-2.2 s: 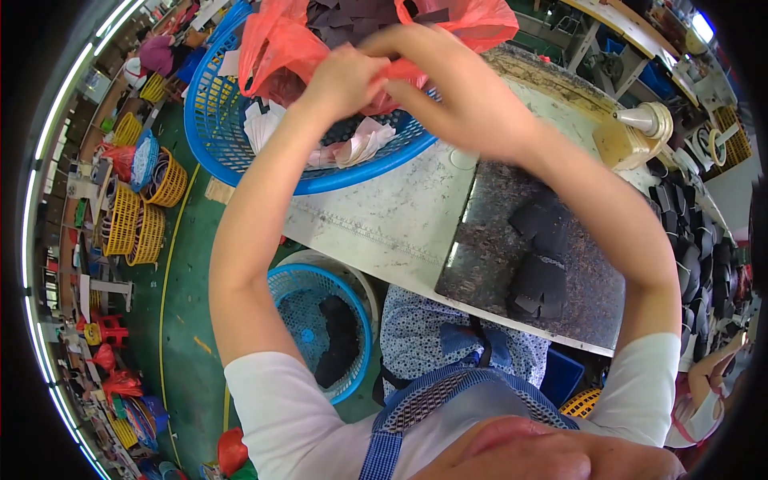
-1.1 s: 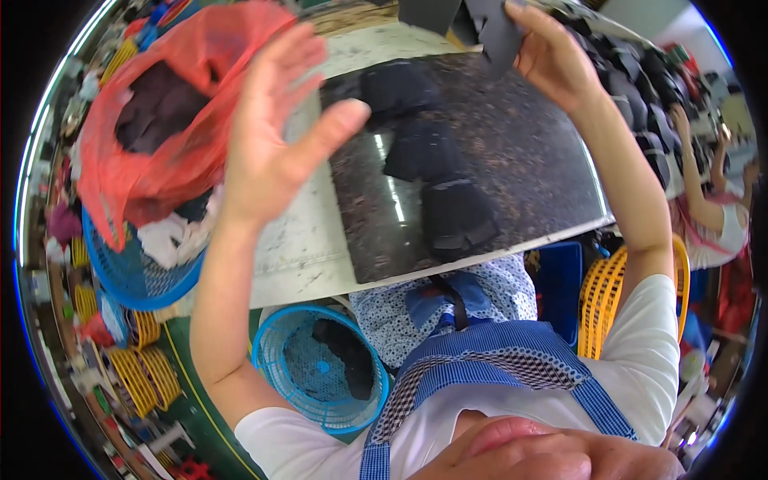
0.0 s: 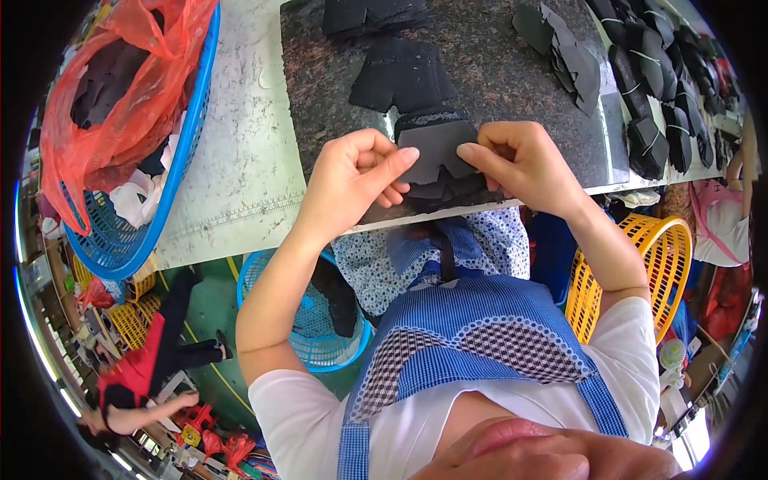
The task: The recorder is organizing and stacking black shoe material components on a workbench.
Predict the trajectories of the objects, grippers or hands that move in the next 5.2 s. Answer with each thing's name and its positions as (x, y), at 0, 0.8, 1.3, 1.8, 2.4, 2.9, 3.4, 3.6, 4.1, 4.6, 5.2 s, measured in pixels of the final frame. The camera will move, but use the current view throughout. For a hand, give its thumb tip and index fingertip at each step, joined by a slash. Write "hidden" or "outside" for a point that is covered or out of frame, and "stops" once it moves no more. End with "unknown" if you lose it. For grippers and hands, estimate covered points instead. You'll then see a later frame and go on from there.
grey notched piece: (437, 150) (460, 152) (460, 152) hidden hidden hidden hidden hidden hidden hidden hidden
grey notched piece: hidden hidden hidden hidden (582, 75) (491, 242) (451, 159) (451, 161) (453, 163) hidden hidden
black notched fabric piece: (400, 76) (387, 75) (469, 89) (454, 157) (454, 157) (454, 157) hidden hidden hidden hidden hidden
black notched fabric piece: hidden hidden hidden hidden hidden (399, 72) (399, 72) (399, 72) (386, 73) (444, 149) (446, 160)
left hand: (417, 156)/(403, 170) (461, 236)/(464, 177) (411, 109)/(401, 91) (515, 89)/(536, 52) (506, 108)/(528, 69) (476, 235)/(480, 243) (436, 162)/(412, 183) (435, 169)/(401, 181) (378, 133)/(363, 129) (404, 97)/(397, 80) (492, 56)/(470, 57)
right hand: (466, 152)/(487, 176) (414, 102)/(417, 82) (523, 105)/(522, 88) (554, 104)/(563, 69) (594, 79)/(594, 80) (510, 234)/(517, 229) (477, 149)/(489, 169) (475, 150)/(494, 163) (410, 89)/(413, 76) (492, 171)/(496, 154) (542, 110)/(543, 75)

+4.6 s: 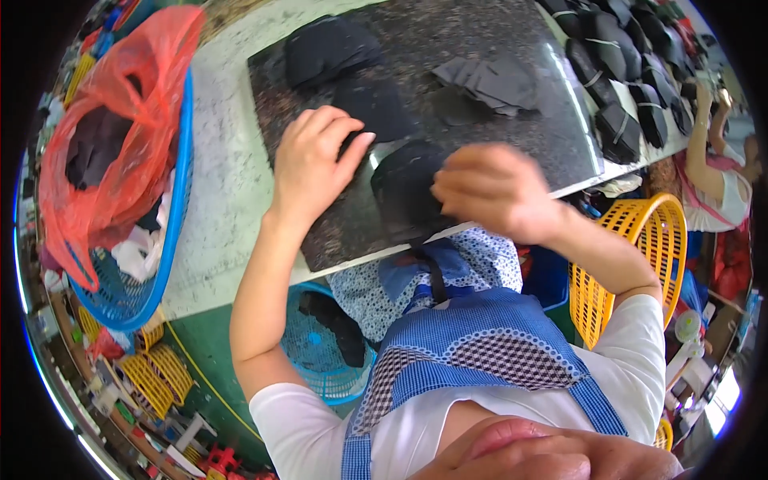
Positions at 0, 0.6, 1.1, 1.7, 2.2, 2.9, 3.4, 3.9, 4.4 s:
bunch of grey notched pieces: (490, 86) (490, 86) (490, 86) (490, 86) (490, 86) (490, 86) (490, 86) (497, 74) (482, 56)
grey notched piece: hidden (438, 91) (448, 273) (422, 196) (423, 195) (423, 195) hidden hidden hidden
black notched fabric piece: hidden hidden (360, 113) (360, 113) (360, 113) (350, 115) (409, 184) (442, 181) (442, 181)
left hand: (368, 139)/(359, 124) (440, 86)/(420, 91) (427, 279)/(416, 281) (403, 204)/(383, 216) (384, 197)/(383, 185) (358, 167)/(360, 156) (361, 147)/(356, 142) (473, 96)/(485, 65) (438, 37)/(455, 53)
right hand: (457, 197)/(457, 180) (502, 125)/(496, 91) (474, 257)/(487, 264) (456, 189)/(463, 184) (394, 122)/(389, 109) (376, 124)/(382, 113) (454, 202)/(455, 185) (526, 93)/(529, 54) (534, 70)/(538, 46)

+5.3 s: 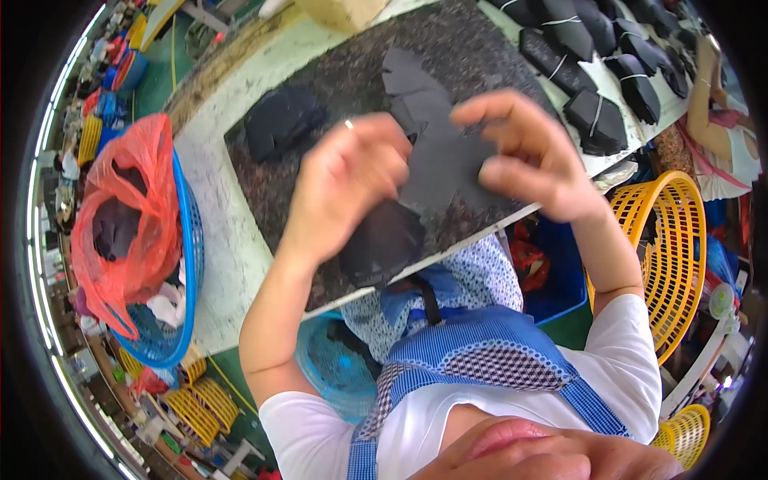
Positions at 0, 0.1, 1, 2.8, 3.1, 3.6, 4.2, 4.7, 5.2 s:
grey notched piece: (442, 166) (427, 251) (383, 237) hidden hidden hidden hidden hidden hidden
grey notched piece: hidden hidden hidden (405, 207) (427, 290) (392, 226) (393, 225) hidden hidden
black notched fabric piece: hidden hidden hidden (323, 165) (323, 165) (323, 165) (322, 164) (366, 232) (375, 237)
left hand: (402, 164)/(389, 135) (420, 271)/(417, 257) (342, 241)/(319, 255) (393, 222)/(409, 215) (396, 302)/(395, 304) (369, 241)/(355, 259) (292, 228)/(291, 238) (352, 269)/(335, 257) (410, 129)/(409, 97)
right hand: (491, 169)/(468, 116) (457, 260)/(443, 225) (391, 197)/(424, 186) (455, 237)/(449, 217) (443, 284)/(456, 288) (416, 219)/(441, 215) (354, 164)/(354, 153) (424, 241)/(404, 229) (444, 109)/(445, 78)

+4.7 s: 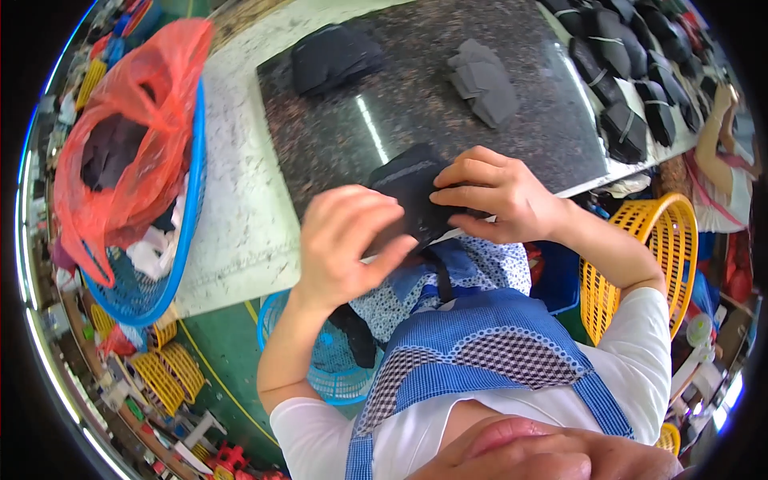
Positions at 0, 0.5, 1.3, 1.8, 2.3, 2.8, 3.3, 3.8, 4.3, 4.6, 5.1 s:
stack of layered black and grey pieces: (414, 192) (414, 192) (414, 192) (414, 192) (414, 192) (414, 192) (414, 192) (420, 208) (392, 203) (327, 302) (325, 285)
grey notched piece: hidden hidden hidden (523, 104) (460, 269) (420, 195) (429, 198) hidden hidden hidden hidden
left hand: (392, 223)/(379, 206) (457, 102)/(464, 71) (456, 105)/(453, 76) (460, 104)/(457, 75) (449, 279)/(437, 276) (402, 201)/(389, 221) (445, 262)/(414, 197) (430, 238)/(380, 153) (425, 221)/(366, 190) (351, 300)/(329, 288) (323, 282)/(323, 293)
right hand: (466, 207)/(451, 190) (491, 91)/(496, 63) (515, 71)/(512, 61) (550, 85)/(545, 82) (481, 270)/(483, 252) (444, 182)/(458, 191) (456, 194)/(439, 168) (444, 227)/(415, 160) (366, 170)/(382, 165) (311, 300)/(297, 272) (418, 181)/(419, 179)

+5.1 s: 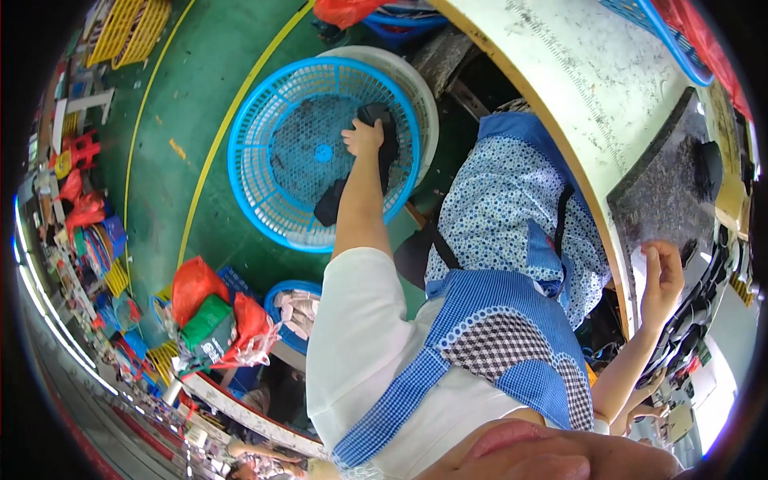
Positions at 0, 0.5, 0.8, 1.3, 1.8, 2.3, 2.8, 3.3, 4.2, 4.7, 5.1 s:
bunch of grey notched pieces: (696, 273) (696, 273) (696, 273) (696, 273) (688, 262) (689, 256) stops
grey notched piece: hidden hidden hidden hidden hidden (694, 260) (688, 293) (664, 261) (662, 264) hidden hidden
black notched fabric piece: hidden hidden (706, 152) (670, 260) (669, 267) (669, 267) (669, 267) (669, 267) (669, 267) hidden hidden
black notched fabric piece: hidden hidden hidden hidden (700, 173) (700, 173) (700, 173) (700, 173) (708, 168) (673, 258) (682, 255)
left hand: (379, 116)/(359, 120) (365, 109)/(357, 95) (574, 143)/(587, 136) (696, 170)/(708, 162) (704, 193)/(724, 171) (670, 252)/(693, 250) (671, 287)/(671, 270) (651, 249)/(640, 243) (677, 220)/(689, 206) (699, 208)/(708, 200) (669, 248)/(697, 248)
right hand: (652, 251)/(649, 248) (690, 237)/(700, 230) (703, 164)/(707, 160) (657, 276)/(668, 275) (670, 273)/(687, 274) (674, 262)/(684, 262) (671, 305)/(683, 306) (659, 265)/(647, 276) (707, 193)/(707, 190) (654, 279)/(666, 275) (675, 260)/(687, 257)

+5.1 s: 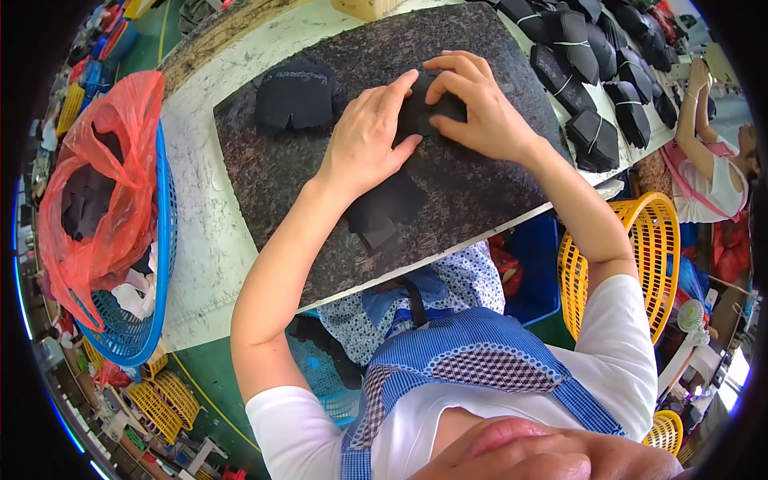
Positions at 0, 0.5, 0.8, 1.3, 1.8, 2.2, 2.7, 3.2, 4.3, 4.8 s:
grey notched piece: (426, 110) (426, 235) (386, 199) (385, 199) (385, 199) hidden hidden hidden hidden hidden
grey notched piece: hidden hidden hidden hidden hidden hidden (428, 110) (424, 273) (379, 202) hidden
black notched fabric piece: (295, 98) (295, 98) (295, 98) (295, 98) (298, 88) (371, 195) (373, 194) (373, 194) (373, 194) hidden
black notched fabric piece: hidden hidden hidden hidden hidden hidden (294, 98) (294, 98) (286, 99) (375, 187)
left hand: (415, 136)/(416, 80) (426, 256)/(415, 239) (368, 213)/(361, 217) (367, 207)/(353, 203) (295, 132)/(283, 115) (335, 115)/(328, 94) (420, 132)/(413, 87) (406, 273)/(393, 275) (280, 148)/(270, 143) (325, 111)/(317, 102)
right hand: (440, 118)/(435, 96) (442, 240)/(447, 221) (409, 192)/(429, 202) (386, 165)/(405, 143) (308, 56)/(317, 55) (420, 196)/(416, 178) (455, 101)/(456, 90) (439, 241)/(447, 241) (307, 104)/(311, 94) (411, 215)/(405, 194)

